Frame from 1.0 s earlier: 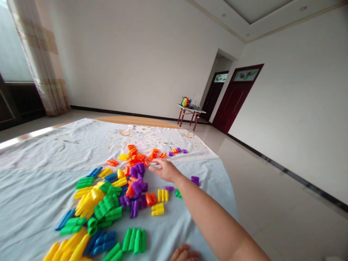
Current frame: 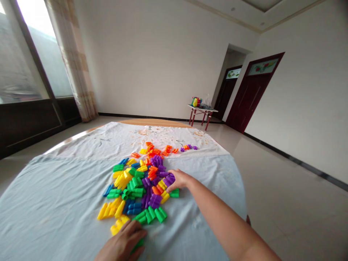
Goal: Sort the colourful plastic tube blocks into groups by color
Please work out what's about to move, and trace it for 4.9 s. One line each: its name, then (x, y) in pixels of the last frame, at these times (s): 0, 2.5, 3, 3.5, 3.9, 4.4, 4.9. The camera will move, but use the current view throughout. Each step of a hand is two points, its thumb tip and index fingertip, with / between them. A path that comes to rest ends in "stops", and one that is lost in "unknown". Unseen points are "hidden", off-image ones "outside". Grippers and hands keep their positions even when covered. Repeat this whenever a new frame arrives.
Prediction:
pile of colourful plastic tube blocks: (139, 185) (133, 183) (138, 184) (140, 187) (135, 189) (131, 190) (131, 189)
right hand: (168, 195)/(168, 173) (134, 157)/(136, 158) (142, 146)/(148, 143) (141, 157)/(141, 154) (135, 160)/(135, 156) (128, 174)/(126, 165) (162, 154)/(163, 152)

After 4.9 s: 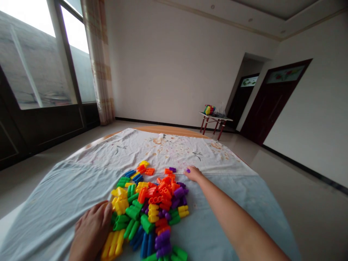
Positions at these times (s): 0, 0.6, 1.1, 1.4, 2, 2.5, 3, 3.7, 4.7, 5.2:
pile of colourful plastic tube blocks: (147, 209) (147, 206) (144, 209) (145, 205) (142, 206) (140, 204) (143, 207) (146, 210) (138, 205) (139, 207)
left hand: (109, 206)/(112, 205) (110, 208)/(113, 207) (110, 207)/(114, 205) (111, 205)/(113, 204) (111, 203)/(111, 204) (109, 203)/(112, 201) (142, 189)/(138, 180) (159, 195)/(162, 192) (145, 236)/(147, 213) (160, 246)/(163, 245)
right hand: (181, 169)/(182, 166) (154, 165)/(155, 161) (145, 173)/(147, 171) (171, 199)/(177, 177) (170, 230)/(177, 187) (154, 246)/(168, 197) (179, 203)/(181, 192) (177, 206)/(178, 195) (157, 216)/(158, 190) (160, 243)/(162, 217)

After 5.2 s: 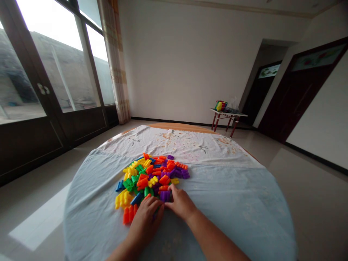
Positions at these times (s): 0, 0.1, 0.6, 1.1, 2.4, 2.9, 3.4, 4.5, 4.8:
left hand: (164, 207)/(166, 208) (166, 203)/(169, 204) (194, 221)/(192, 234) (193, 220)/(191, 230) unknown
right hand: (165, 208)/(167, 192) (167, 201)/(168, 183) (191, 201)/(191, 205) (190, 200)/(192, 205) (188, 199)/(186, 202) unknown

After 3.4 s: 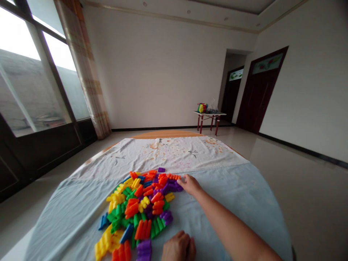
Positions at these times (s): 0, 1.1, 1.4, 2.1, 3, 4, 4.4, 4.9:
pile of colourful plastic tube blocks: (139, 207) (141, 208) (141, 208) (141, 208) (141, 208) (141, 207) (143, 209) (162, 204)
left hand: (188, 239)/(190, 250) (192, 239)/(195, 256) (247, 257)/(247, 260) unknown
right hand: (179, 181)/(182, 179) (186, 205)/(183, 208) (187, 208)/(184, 211) (187, 209)/(184, 210) (186, 209)/(183, 211) (93, 228)/(98, 216) (112, 220)/(118, 207) (163, 200)/(163, 193)

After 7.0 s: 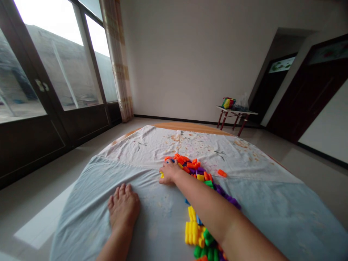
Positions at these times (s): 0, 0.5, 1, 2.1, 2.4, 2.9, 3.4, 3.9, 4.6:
pile of colourful plastic tube blocks: (202, 199) (201, 209) (200, 206) (201, 194) (201, 194) (193, 195) (193, 191) (195, 195) (197, 202)
left hand: (132, 193)/(128, 187) (131, 193)/(128, 186) (132, 192)/(128, 186) (172, 235)/(166, 216) (171, 231)/(165, 215) (182, 161)/(178, 157) (194, 157)/(190, 154) unknown
right hand: (160, 182)/(160, 174) (168, 167)/(170, 165) (181, 168)/(181, 167) (190, 244)/(185, 224) (205, 202)/(200, 188) (241, 190)/(233, 188) (237, 189)/(229, 188) stops

